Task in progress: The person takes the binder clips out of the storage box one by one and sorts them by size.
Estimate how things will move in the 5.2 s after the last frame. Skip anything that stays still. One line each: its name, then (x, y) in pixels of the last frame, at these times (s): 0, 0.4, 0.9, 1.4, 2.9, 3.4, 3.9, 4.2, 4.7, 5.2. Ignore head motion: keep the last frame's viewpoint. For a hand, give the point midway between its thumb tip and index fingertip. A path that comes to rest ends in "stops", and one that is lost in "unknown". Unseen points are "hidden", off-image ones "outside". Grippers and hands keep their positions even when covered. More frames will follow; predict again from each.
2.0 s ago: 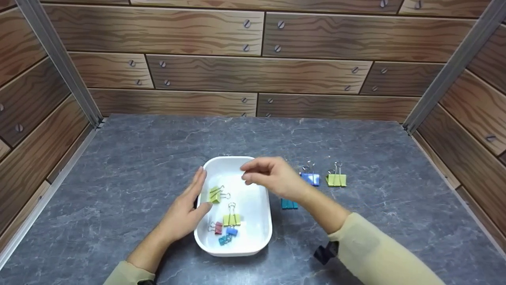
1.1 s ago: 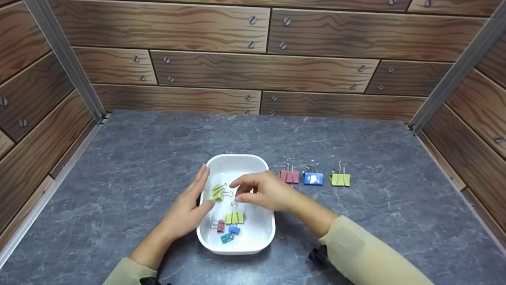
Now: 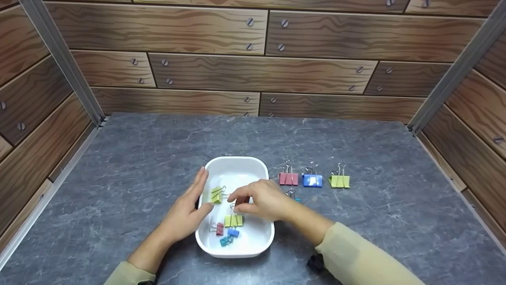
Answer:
medium yellow binder clip: (233, 221) (233, 221) (234, 221) (235, 219) (274, 185) (307, 188) (322, 197) (322, 201) stops
right hand: (240, 208) (241, 210) (241, 210) (241, 207) (284, 174) (314, 176) (328, 185) (328, 189) stops

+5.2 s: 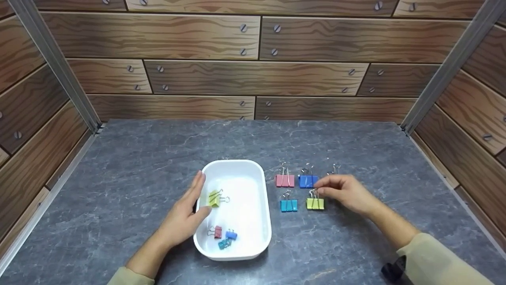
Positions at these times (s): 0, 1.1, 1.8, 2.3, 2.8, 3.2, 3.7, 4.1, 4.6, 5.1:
medium yellow binder clip: (214, 199) (214, 199) (214, 199) (214, 199) (214, 199) (214, 199) (214, 199) (212, 200) (216, 191) (218, 180)
right hand: (321, 193) (327, 185) (277, 179) (233, 186) (230, 190) (231, 190) (228, 193) (223, 200) (227, 190) (228, 179)

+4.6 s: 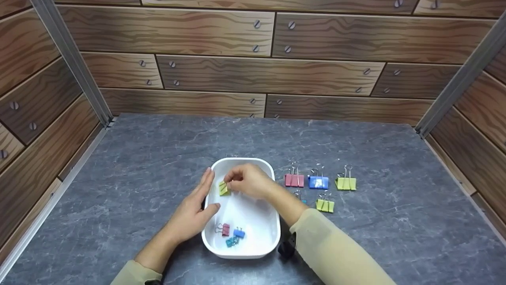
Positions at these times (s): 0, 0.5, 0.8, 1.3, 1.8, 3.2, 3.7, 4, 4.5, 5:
medium yellow binder clip: (225, 188) (226, 178) (227, 173) (246, 167) (303, 168) (357, 207) stops
right hand: (235, 188) (237, 177) (239, 172) (258, 165) (314, 163) (361, 197) (360, 199) (359, 197) (364, 187) (326, 185)

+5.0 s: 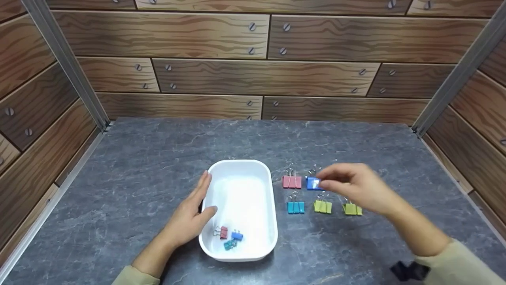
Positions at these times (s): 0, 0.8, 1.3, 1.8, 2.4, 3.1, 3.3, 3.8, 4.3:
small blue binder clip: (237, 236) (237, 236) (237, 236) (237, 236) (236, 236) (238, 239) (236, 236) (235, 229) (260, 207)
right hand: (323, 186) (249, 215) (243, 221) (243, 226) (244, 232) (244, 232) (244, 232) (243, 224) (267, 203)

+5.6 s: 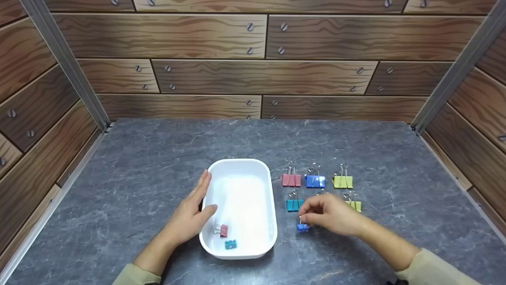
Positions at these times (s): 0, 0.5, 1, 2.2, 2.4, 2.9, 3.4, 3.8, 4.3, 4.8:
right hand: (306, 221) (306, 223) (305, 223) (303, 209) (288, 210) (249, 223) (239, 235) (240, 244) (239, 247) (237, 249)

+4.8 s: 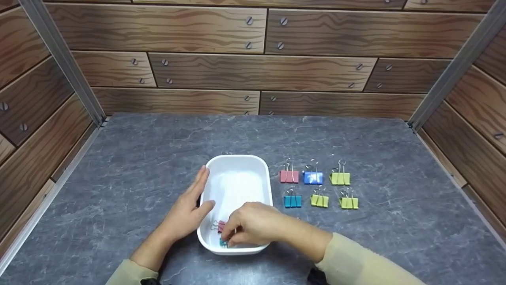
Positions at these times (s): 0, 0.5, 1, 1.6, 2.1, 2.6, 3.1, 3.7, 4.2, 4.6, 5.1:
small teal binder clip: (224, 241) (224, 243) (224, 237) (247, 216) (305, 211) (319, 224) (322, 227) stops
right hand: (234, 244) (234, 245) (231, 233) (252, 211) (307, 206) (321, 219) (324, 221) (325, 221) (324, 220) (329, 213) (290, 208)

